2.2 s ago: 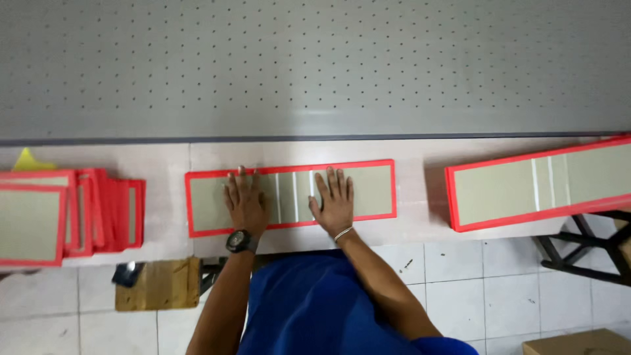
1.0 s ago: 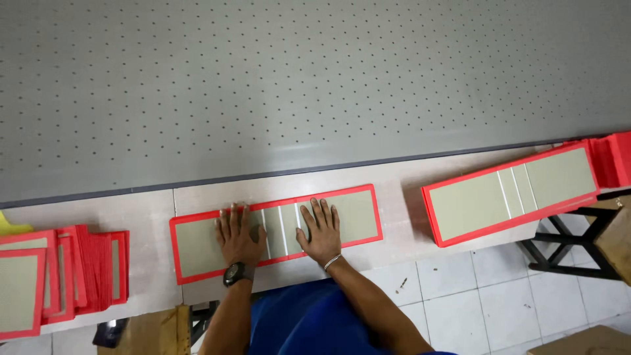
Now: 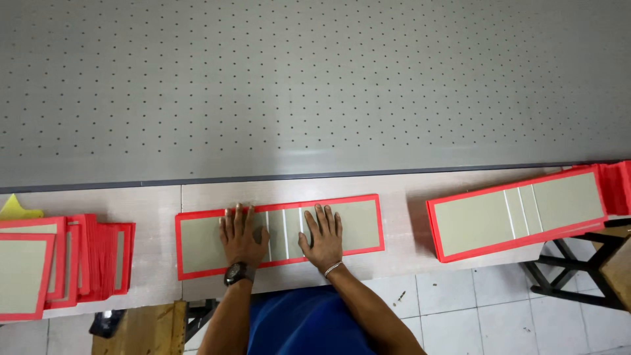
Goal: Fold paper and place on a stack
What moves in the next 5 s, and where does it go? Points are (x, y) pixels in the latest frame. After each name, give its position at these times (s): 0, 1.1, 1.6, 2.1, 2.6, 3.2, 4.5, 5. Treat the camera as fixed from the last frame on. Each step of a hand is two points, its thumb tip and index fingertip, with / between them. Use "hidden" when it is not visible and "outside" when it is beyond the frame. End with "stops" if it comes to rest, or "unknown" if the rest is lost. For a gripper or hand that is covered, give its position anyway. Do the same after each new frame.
left hand: (266, 229)/(254, 206) (280, 236)/(253, 207) (282, 238)/(255, 207) (282, 238)/(255, 207) (281, 237)/(254, 208) (278, 248)/(255, 210) (273, 248)/(255, 210) (264, 235)/(242, 208)

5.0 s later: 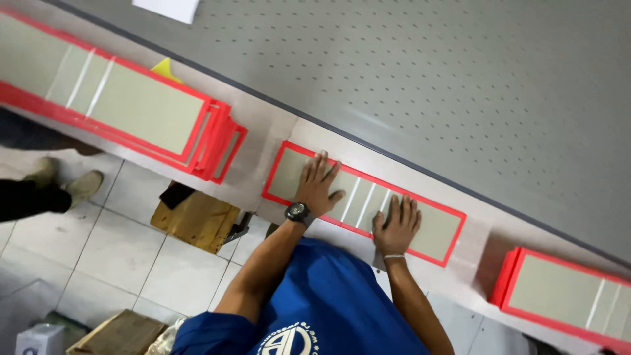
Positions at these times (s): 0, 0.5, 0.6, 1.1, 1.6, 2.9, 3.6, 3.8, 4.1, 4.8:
red paper sheet with white back: (166, 8) (166, 8) (166, 8) outside (282, 33) (377, 231) (373, 212) (368, 209) (362, 209) (363, 205)
left hand: (345, 194)/(340, 161) (317, 167)/(299, 145) (306, 163)/(293, 141) (248, 78)/(247, 40) (290, 83)/(295, 64) (282, 160)/(268, 153) (283, 155)/(276, 156) (281, 152)/(275, 152) (268, 157)/(268, 149) (273, 160)/(260, 144)
right hand: (379, 212)/(394, 196) (380, 213)/(396, 198) (378, 211)/(393, 199) (344, 192)/(348, 179) (360, 198)/(367, 181) (463, 284)/(474, 270) (468, 246)/(489, 248) (461, 244)/(480, 244) (453, 235)/(460, 233) (450, 229)/(458, 226)

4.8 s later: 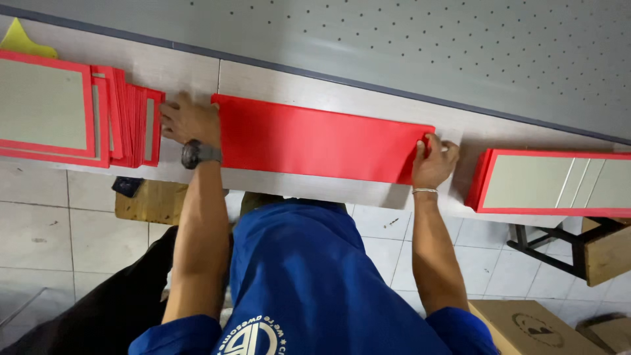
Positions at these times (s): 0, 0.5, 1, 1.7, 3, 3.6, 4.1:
red-edged grey board: (572, 182) (572, 182) (576, 182) (369, 152) (327, 140) stops
red paper sheet with white back: hidden hidden hidden outside outside (306, 164) (336, 164)
left hand: (210, 112)/(186, 97) (325, 160)/(325, 131) (289, 137)/(273, 114) (256, 118)/(259, 122) (240, 39)/(253, 2) (181, 213)/(196, 212) (212, 112)/(193, 104)
right hand: (421, 140)/(429, 135) (416, 145)/(425, 136) (473, 179)/(509, 181) (353, 157)/(373, 141) (339, 150)/(359, 130) (358, 128)/(374, 88) (445, 184)/(461, 161)

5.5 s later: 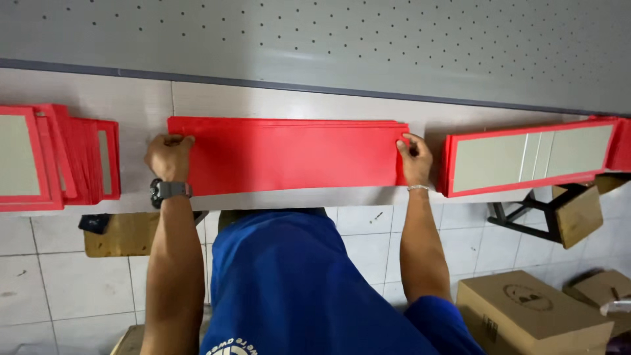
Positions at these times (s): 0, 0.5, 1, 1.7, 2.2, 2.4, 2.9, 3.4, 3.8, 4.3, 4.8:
red paper sheet with white back: (296, 158) (293, 157) (288, 154) (275, 158) (275, 158) (275, 158) hidden hidden hidden hidden hidden
red-edged grey board: (535, 157) (535, 157) (535, 157) (564, 160) (453, 165) (363, 160) (281, 155) stops
red paper sheet with white back: hidden hidden hidden hidden (20, 1) (20, 1) (20, 1) outside hidden (153, 183) (284, 173)
left hand: (193, 139)/(181, 138) (190, 143)/(163, 139) (330, 178)/(334, 150) (368, 163)/(371, 132) (355, 138)/(354, 140) (257, 137)/(261, 143) (161, 84)/(146, 64) (161, 51)/(151, 10) (158, 116)/(114, 73) outside (177, 142)/(162, 139)
right hand: (397, 140)/(403, 133) (395, 137)/(400, 129) (372, 143)/(394, 131) (446, 167)/(476, 167) (340, 178)/(348, 174) (298, 170)/(304, 159) (310, 163)/(331, 136) (294, 162)/(314, 137) (274, 110)/(313, 79) (366, 128)/(384, 106) (401, 160)/(406, 147)

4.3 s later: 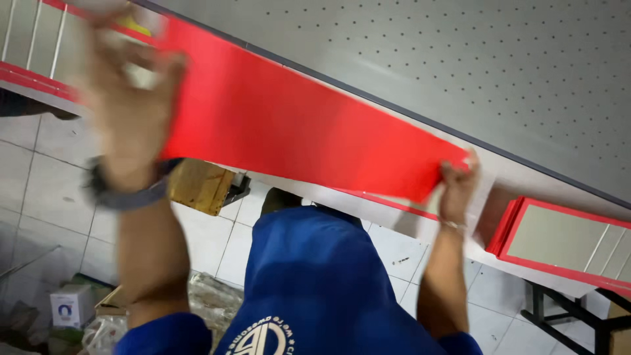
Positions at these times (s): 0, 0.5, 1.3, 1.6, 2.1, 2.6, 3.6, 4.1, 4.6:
red paper sheet with white back: (306, 128) (360, 174) (353, 165) (350, 165) (353, 165) (355, 165) (355, 165) (355, 165) hidden
red-edged grey board: (592, 247) (592, 247) (592, 247) (592, 247) (592, 247) (592, 247) outside (434, 181) (364, 147)
left hand: (177, 52)/(132, 10) (268, 120)/(257, 114) (265, 121)/(255, 118) (262, 120)/(253, 116) (262, 123)/(229, 99) (377, 182)/(393, 160) (459, 216)/(454, 207) (317, 135)/(318, 136) (280, 65)/(276, 40)
right hand: (445, 162)/(468, 148) (466, 206)/(476, 195) (451, 187)/(463, 179) (449, 184)/(460, 177) (449, 179)/(460, 173) (414, 176)/(438, 164) (497, 244)/(496, 238) (406, 181)/(426, 175) (384, 177)/(403, 169)

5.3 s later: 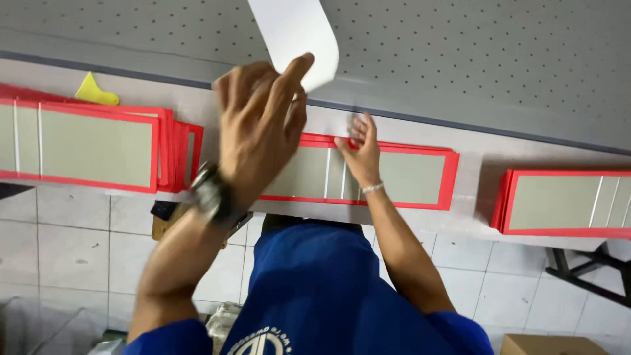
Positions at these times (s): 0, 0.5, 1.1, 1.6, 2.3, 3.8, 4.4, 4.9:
red paper sheet with white back: (296, 35) (242, 128) (355, 189) (352, 183) (338, 179) (343, 178) stops
red-edged grey board: (587, 203) (587, 203) (587, 203) (587, 203) (587, 203) outside outside outside
left hand: (299, 89)/(306, 61) (40, 103)/(43, 118) (245, 154)/(240, 151) (234, 146)/(235, 144) (237, 157)/(221, 150) (452, 191)/(456, 177) (434, 176)/(422, 168) (476, 208)/(470, 201)
right hand: (335, 139)/(366, 113) (398, 146)/(415, 124) (456, 193)/(470, 184) (456, 185)/(464, 174) (437, 169)/(447, 159) (499, 217)/(523, 215) (500, 221)/(522, 221) (516, 230)/(522, 232)

